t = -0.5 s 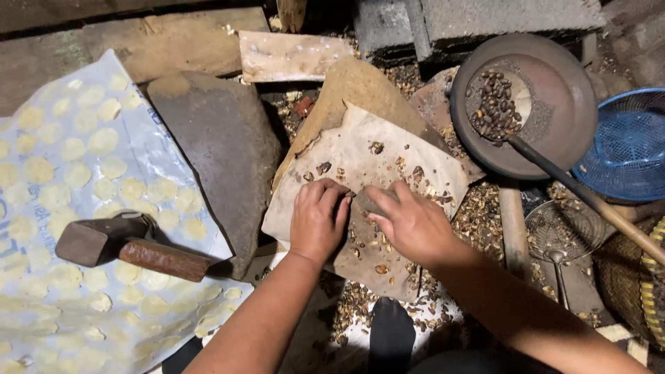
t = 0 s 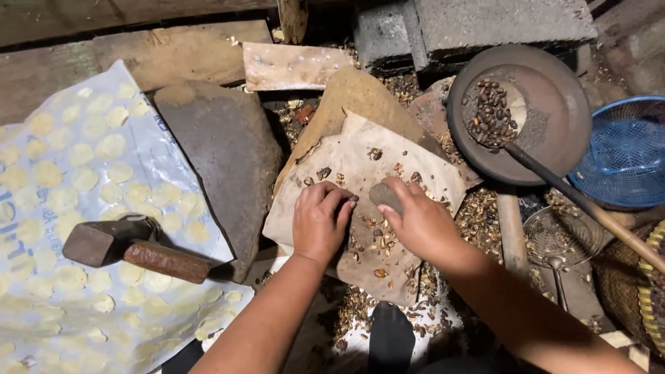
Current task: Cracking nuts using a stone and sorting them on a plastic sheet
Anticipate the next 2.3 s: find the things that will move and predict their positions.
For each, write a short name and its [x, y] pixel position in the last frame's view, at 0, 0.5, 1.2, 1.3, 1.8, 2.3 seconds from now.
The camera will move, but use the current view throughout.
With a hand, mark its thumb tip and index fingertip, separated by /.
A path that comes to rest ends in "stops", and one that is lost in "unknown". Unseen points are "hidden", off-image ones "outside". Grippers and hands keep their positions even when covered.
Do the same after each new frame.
small grey pounding stone: [384, 197] [372, 195] [356, 259] [356, 263] [384, 197] [376, 195]
left hand: [353, 204]/[349, 200] [339, 219]/[338, 202] [338, 211]/[339, 196] [338, 211]/[337, 198] [352, 211]/[344, 205] [339, 211]/[337, 200]
right hand: [388, 208]/[385, 181] [372, 205]/[374, 178] [360, 274]/[340, 257] [359, 269]/[336, 259] [381, 211]/[384, 184] [374, 202]/[381, 178]

